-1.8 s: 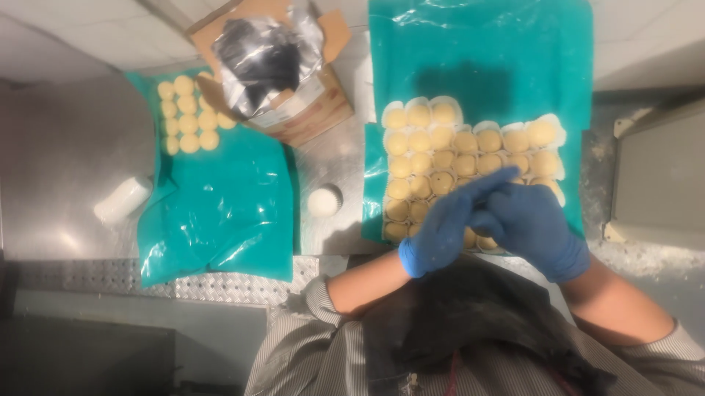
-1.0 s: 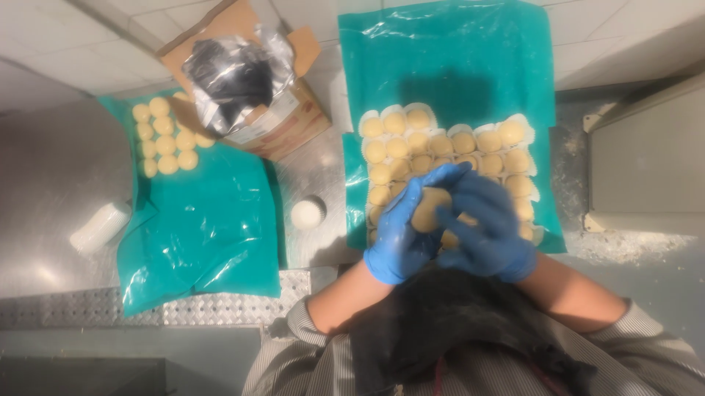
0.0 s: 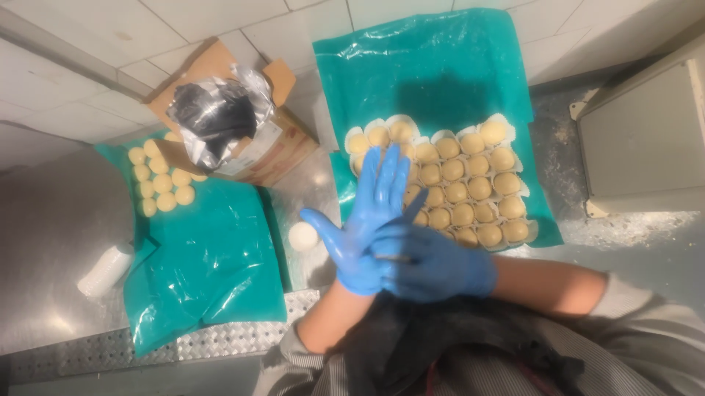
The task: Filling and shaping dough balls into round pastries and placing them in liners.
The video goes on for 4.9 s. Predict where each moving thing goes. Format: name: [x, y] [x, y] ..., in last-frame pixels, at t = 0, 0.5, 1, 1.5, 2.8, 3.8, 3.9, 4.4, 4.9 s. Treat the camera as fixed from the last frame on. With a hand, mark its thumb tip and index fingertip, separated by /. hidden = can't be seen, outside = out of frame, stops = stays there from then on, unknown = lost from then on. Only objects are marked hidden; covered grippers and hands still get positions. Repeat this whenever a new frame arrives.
round filled dough ball: [401, 259] [446, 236] [480, 219] [503, 223] [428, 207] [426, 124] [416, 129] [428, 128] [428, 128]
white paper liner: hidden hidden hidden [304, 238] [427, 198] [424, 121] [415, 124] [428, 125] [428, 125]
left hand: [335, 214]/[370, 186] [318, 214]/[379, 167] [301, 233]/[292, 233] [290, 232]/[285, 242] [412, 181]/[425, 173] [297, 225]/[295, 216] [289, 227]/[286, 217] [201, 200]/[194, 199] [188, 186]/[186, 192]
right hand: [381, 274]/[385, 234] [371, 283]/[365, 252] [476, 199]/[464, 198] [509, 201]/[493, 199] [422, 214]/[423, 195] [428, 124]/[424, 116] [415, 132]/[406, 119] [456, 194]/[458, 184] [448, 216]/[454, 207]

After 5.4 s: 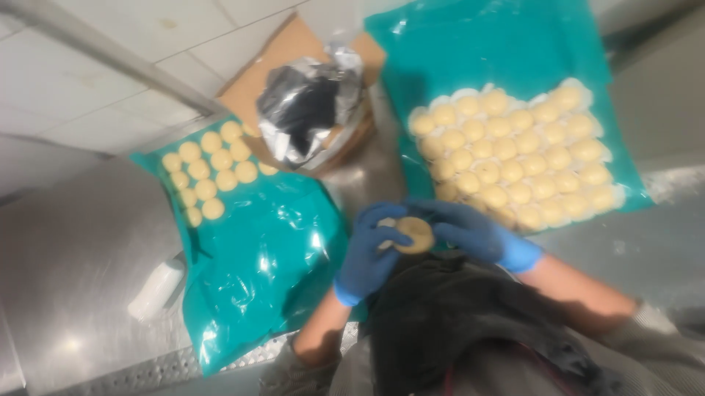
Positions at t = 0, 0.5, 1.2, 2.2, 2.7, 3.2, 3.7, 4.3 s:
pale yellow dough piece: [412, 234] [499, 217] [495, 233] [520, 244] [529, 226] [532, 239] [527, 233] [519, 244]
left hand: [404, 242]/[403, 242] [466, 229]/[468, 214] [484, 239]/[472, 224] [488, 239]/[482, 226] [494, 234]/[489, 217] [505, 242]/[496, 232] [495, 239]/[488, 223] [483, 241]/[485, 230]
right hand: [439, 222]/[420, 213] [476, 227]/[481, 207] [483, 224]/[483, 215] [492, 251]/[487, 218] [501, 229]/[504, 221] [505, 236]/[504, 229] [500, 228]/[504, 224] [504, 248]/[494, 218]

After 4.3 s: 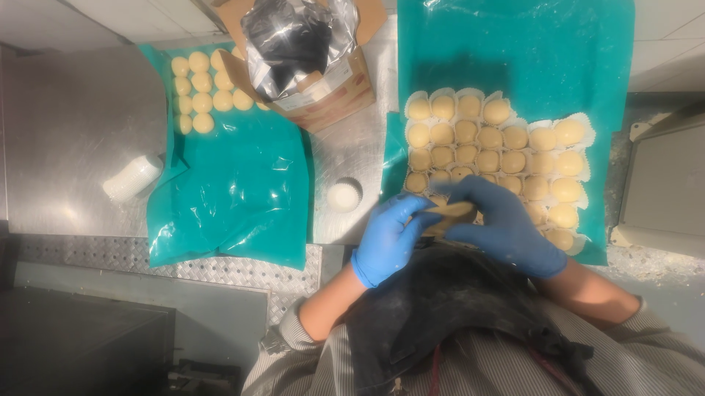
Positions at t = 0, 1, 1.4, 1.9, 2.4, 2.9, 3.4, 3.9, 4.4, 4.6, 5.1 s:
pale yellow dough piece: [447, 213] [289, 214] [278, 230] [263, 188] [292, 82] [327, 72] [303, 92] [405, 159] [460, 179] [420, 176] [390, 171]
pinch of dark chocolate chips: hidden hidden hidden hidden hidden [307, 64] [305, 89] [404, 152] [463, 177] [426, 174] [394, 169]
left hand: [430, 213]/[434, 202] [272, 203]/[284, 183] [260, 228]/[274, 207] [243, 190]/[259, 167] [308, 87]/[283, 59] [283, 70]/[311, 38] [287, 93]/[301, 73] [402, 158]/[419, 132] [466, 177]/[472, 156] [425, 174]/[429, 151] [391, 170]/[394, 148]
right hand: [446, 225]/[449, 194] [290, 66]/[291, 64] [366, 65]/[358, 52] [339, 62]/[347, 66] [306, 74]/[301, 73] [300, 68]/[311, 70] [330, 55]/[320, 51] [435, 160]/[432, 148] [492, 161]/[492, 157] [481, 79]/[479, 74] [391, 63]/[396, 69]

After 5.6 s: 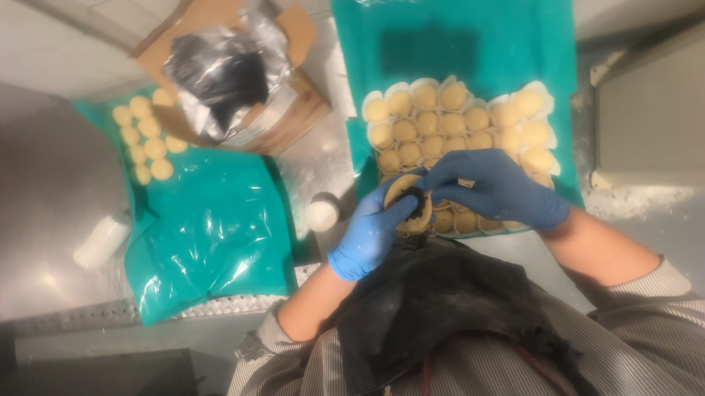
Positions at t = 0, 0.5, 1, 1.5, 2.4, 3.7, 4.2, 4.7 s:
pale yellow dough piece: [409, 204] [451, 215] [442, 229] [441, 200] [450, 207] [451, 202] [460, 216] [452, 231]
pinch of dark chocolate chips: [413, 201] [452, 217] [443, 232] [445, 201] hidden hidden hidden hidden
left hand: [412, 199]/[416, 172] [467, 207]/[472, 193] [450, 223]/[456, 214] [452, 189]/[465, 169] [456, 198]/[469, 183] [453, 194]/[471, 178] [463, 205]/[477, 185] [463, 214]/[478, 183]
right hand: [432, 196]/[429, 187] [469, 211]/[464, 193] [462, 231]/[450, 198] [462, 206]/[471, 206] [471, 219]/[473, 213] [462, 216]/[468, 204] [469, 214]/[474, 209] [458, 246]/[460, 228]

